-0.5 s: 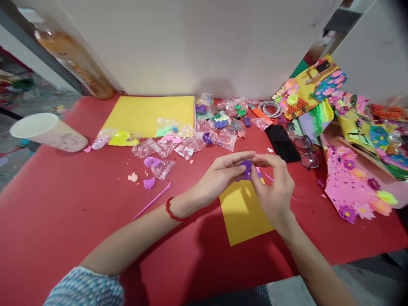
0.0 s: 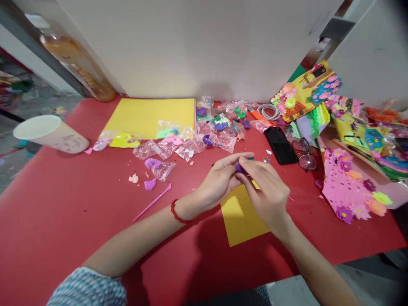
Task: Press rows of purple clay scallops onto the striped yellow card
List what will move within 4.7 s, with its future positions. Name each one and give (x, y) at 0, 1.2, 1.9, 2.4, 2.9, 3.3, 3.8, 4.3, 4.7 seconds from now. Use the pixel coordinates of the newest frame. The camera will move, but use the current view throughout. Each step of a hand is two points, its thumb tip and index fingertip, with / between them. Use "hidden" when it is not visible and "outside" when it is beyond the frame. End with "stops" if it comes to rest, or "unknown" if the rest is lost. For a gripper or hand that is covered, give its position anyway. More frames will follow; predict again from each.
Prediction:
purple clay lump: (240, 168) (216, 139) (212, 146) (208, 139) (211, 137) (201, 133) (214, 134) (218, 149) (214, 143)
left hand: (244, 164)/(253, 155) (223, 141)/(224, 133) (218, 145)/(220, 132) (219, 141)/(220, 130) (218, 139)/(225, 128) (219, 129)/(204, 143) (219, 130)/(224, 127) (228, 138)/(225, 141) (221, 130)/(226, 137)
right hand: (242, 175)/(236, 161) (294, 149)/(291, 148) (296, 154)/(291, 152) (298, 157)/(294, 152) (298, 149)/(296, 144) (294, 145)/(292, 138) (293, 140)/(292, 133) (290, 139)/(288, 133) (291, 140)/(289, 133)

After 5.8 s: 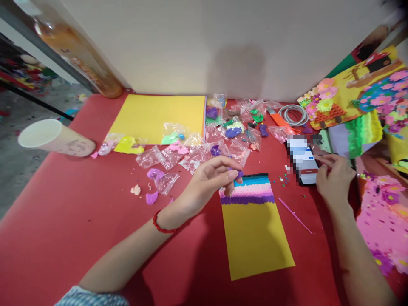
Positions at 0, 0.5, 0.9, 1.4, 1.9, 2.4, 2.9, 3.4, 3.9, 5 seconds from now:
purple clay lump: (238, 177) (251, 196) (249, 203) (248, 209) (249, 214) (249, 219) (237, 230) (239, 223) (232, 219) (234, 230)
left hand: (239, 172)/(238, 171) (256, 194)/(257, 189) (271, 211)/(261, 189) (257, 215)/(266, 214) (246, 230)/(246, 230) (241, 218)/(240, 227) (244, 237)/(245, 239) (244, 230)/(254, 221) (232, 217)/(234, 217) (236, 231)/(243, 224)
right hand: (323, 166)/(322, 158) (266, 204)/(262, 184) (259, 208)/(246, 191) (253, 212)/(250, 210) (241, 230)/(228, 215) (269, 224)/(257, 219) (249, 230)/(240, 226) (245, 224)/(236, 214) (250, 230)/(239, 228) (242, 231)/(230, 220)

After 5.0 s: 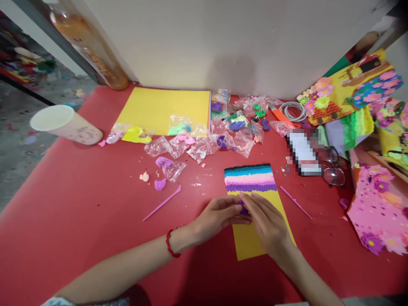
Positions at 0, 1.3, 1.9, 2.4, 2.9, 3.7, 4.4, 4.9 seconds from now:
purple clay lump: (244, 208) (239, 219) (235, 222) (231, 216) (223, 216) (221, 224) (213, 210) hidden
left hand: (246, 207)/(251, 204) (247, 229)/(245, 226) (241, 213)/(246, 208) (240, 222)/(247, 211) (229, 209)/(239, 202) (230, 198)/(228, 227) (235, 213)/(232, 209) (237, 227)/(237, 223)
right hand: (250, 210)/(241, 196) (278, 146)/(278, 154) (244, 216)/(237, 214) (241, 217)/(235, 218) (232, 224)/(222, 211) (229, 225)/(224, 221) (245, 205)/(245, 199) (245, 199)/(244, 202)

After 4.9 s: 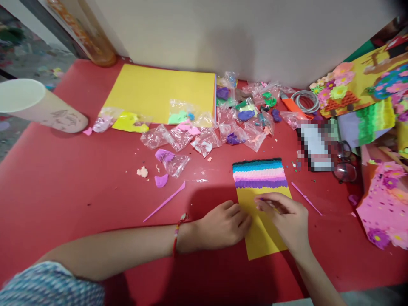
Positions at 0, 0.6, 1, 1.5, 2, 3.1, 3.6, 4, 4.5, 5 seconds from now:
left hand: (248, 226)/(247, 222) (236, 225)/(242, 220) (237, 225)/(241, 222) (237, 224)/(240, 224) (238, 224)/(240, 224) (237, 223)/(238, 226) (239, 229)/(246, 222) (240, 235)/(256, 216) (245, 233)/(259, 225) (250, 236)/(259, 227)
right hand: (259, 197)/(258, 200) (244, 191)/(245, 194) (243, 190)/(244, 193) (245, 186)/(237, 185) (243, 185)/(237, 185) (249, 199)/(238, 186) (262, 213)/(253, 211) (245, 225)/(239, 223) (248, 228)/(243, 232) (249, 232)/(244, 232)

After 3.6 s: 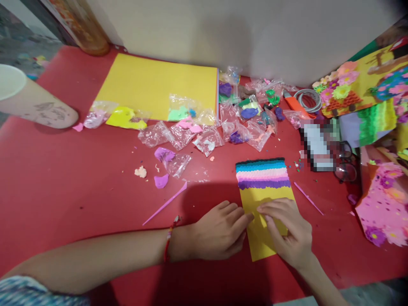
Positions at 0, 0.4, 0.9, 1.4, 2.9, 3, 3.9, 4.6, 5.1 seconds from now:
left hand: (244, 231)/(250, 223) (245, 237)/(262, 218) (251, 236)/(265, 227) (257, 239)/(265, 229) (247, 246)/(249, 257) (247, 246)/(248, 258) (243, 236)/(242, 215) (247, 232)/(262, 208) (249, 222)/(261, 216)
right hand: (268, 215)/(259, 213) (250, 228)/(244, 226) (254, 231)/(248, 234) (255, 235)/(250, 234) (245, 189)/(241, 190) (245, 188)/(240, 188) (251, 200)/(239, 190) (257, 230)/(250, 225) (268, 220)/(261, 221)

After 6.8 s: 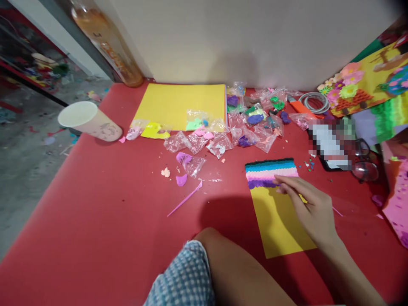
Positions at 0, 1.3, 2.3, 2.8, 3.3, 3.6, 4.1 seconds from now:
right hand: (283, 186)/(275, 182) (273, 188)/(271, 189) (261, 184)/(257, 186) (268, 191)/(257, 178) (267, 195)/(253, 182) (269, 198)/(255, 188) (287, 230)/(277, 219)

